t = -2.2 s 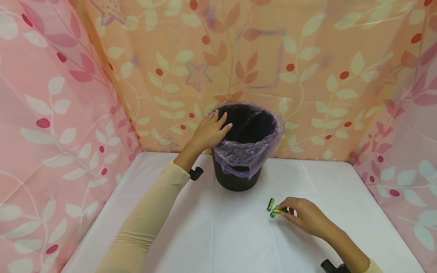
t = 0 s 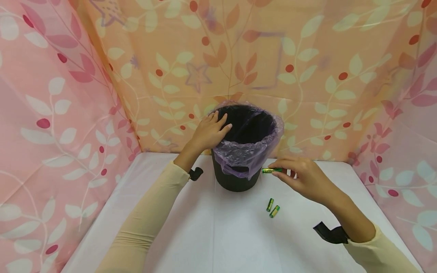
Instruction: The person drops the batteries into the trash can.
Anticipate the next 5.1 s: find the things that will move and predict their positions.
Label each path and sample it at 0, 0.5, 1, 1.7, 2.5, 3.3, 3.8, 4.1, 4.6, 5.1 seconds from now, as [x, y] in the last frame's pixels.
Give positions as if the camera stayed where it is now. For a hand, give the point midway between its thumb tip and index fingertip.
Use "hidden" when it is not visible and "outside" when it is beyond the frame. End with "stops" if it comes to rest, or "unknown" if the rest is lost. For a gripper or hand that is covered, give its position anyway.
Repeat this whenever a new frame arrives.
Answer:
green and yellow battery: [272, 171] [269, 154] [268, 143] [264, 135] [262, 127] hidden hidden hidden hidden hidden
right hand: [272, 174] [269, 158] [268, 146] [264, 136] [258, 129] [261, 132] [271, 152] [275, 167] [273, 192] [273, 208]

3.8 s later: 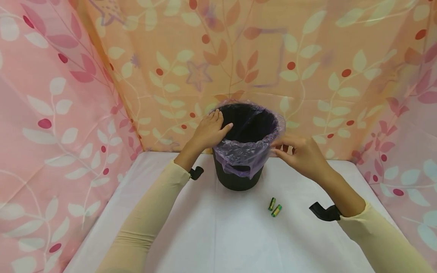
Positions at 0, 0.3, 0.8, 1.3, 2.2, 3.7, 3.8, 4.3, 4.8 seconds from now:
green and yellow battery: [277, 211] [277, 211] [277, 211] [277, 211] [277, 211] [278, 213] [279, 212] [279, 209] [281, 199]
right hand: [272, 151] [276, 166] [274, 191] [274, 208] [278, 213] [279, 216] [279, 216] [281, 212] [281, 201]

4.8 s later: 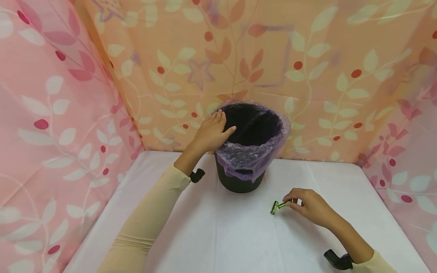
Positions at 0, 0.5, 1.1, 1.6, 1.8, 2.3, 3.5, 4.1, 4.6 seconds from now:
green and yellow battery: [285, 204] [284, 194] [286, 180] [285, 169] [284, 162] [281, 145] [267, 126] hidden hidden
right hand: [285, 206] [285, 195] [290, 178] [288, 165] [288, 158] [285, 141] [267, 117] [271, 126] [276, 147]

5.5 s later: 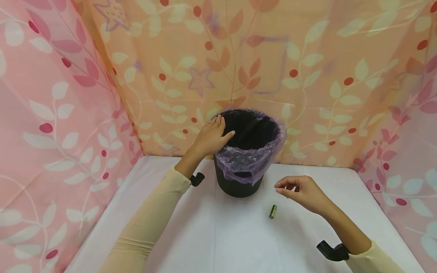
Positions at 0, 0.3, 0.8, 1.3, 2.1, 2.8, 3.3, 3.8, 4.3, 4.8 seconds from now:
green and yellow battery: [273, 212] [273, 212] [273, 212] [273, 212] [273, 212] [274, 215] [273, 213] [275, 204] [276, 196] [277, 187]
right hand: [276, 192] [276, 200] [278, 207] [278, 210] [273, 214] [273, 218] [274, 216] [274, 207] [275, 198] [276, 190]

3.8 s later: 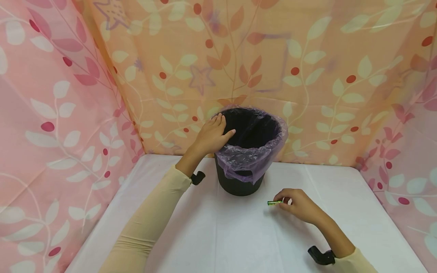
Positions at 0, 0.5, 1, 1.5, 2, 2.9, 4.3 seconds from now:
green and yellow battery: [275, 202] [277, 195] [277, 186] [277, 176] [278, 160] [270, 137] [260, 132]
right hand: [275, 206] [276, 197] [277, 189] [279, 179] [280, 164] [271, 137] [260, 129]

